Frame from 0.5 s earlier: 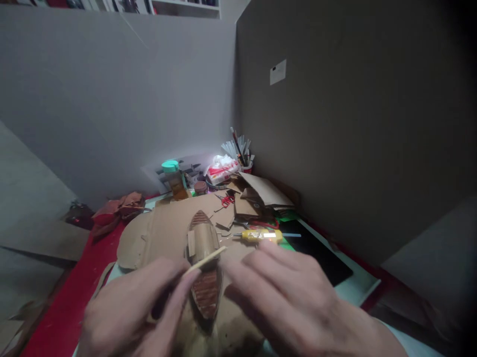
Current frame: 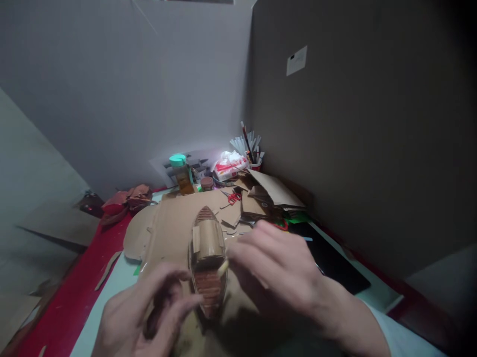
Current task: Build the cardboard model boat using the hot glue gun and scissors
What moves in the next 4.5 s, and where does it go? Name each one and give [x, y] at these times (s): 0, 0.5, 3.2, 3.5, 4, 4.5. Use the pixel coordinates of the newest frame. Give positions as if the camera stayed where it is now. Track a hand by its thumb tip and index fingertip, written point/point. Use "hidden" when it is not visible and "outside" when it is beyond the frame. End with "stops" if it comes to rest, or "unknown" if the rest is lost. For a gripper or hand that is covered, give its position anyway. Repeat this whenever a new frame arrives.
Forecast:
thin wooden stick: [224, 267] [249, 237] [252, 233] [249, 239] [233, 277] [228, 293]
cardboard model boat: [208, 257] [208, 257] hidden [202, 275] [192, 287] [193, 288]
right hand: [242, 262]/[234, 272] [251, 235]/[251, 241] [257, 215]/[255, 225] [253, 221]/[252, 231] [239, 267]/[239, 276] [236, 292]/[225, 300]

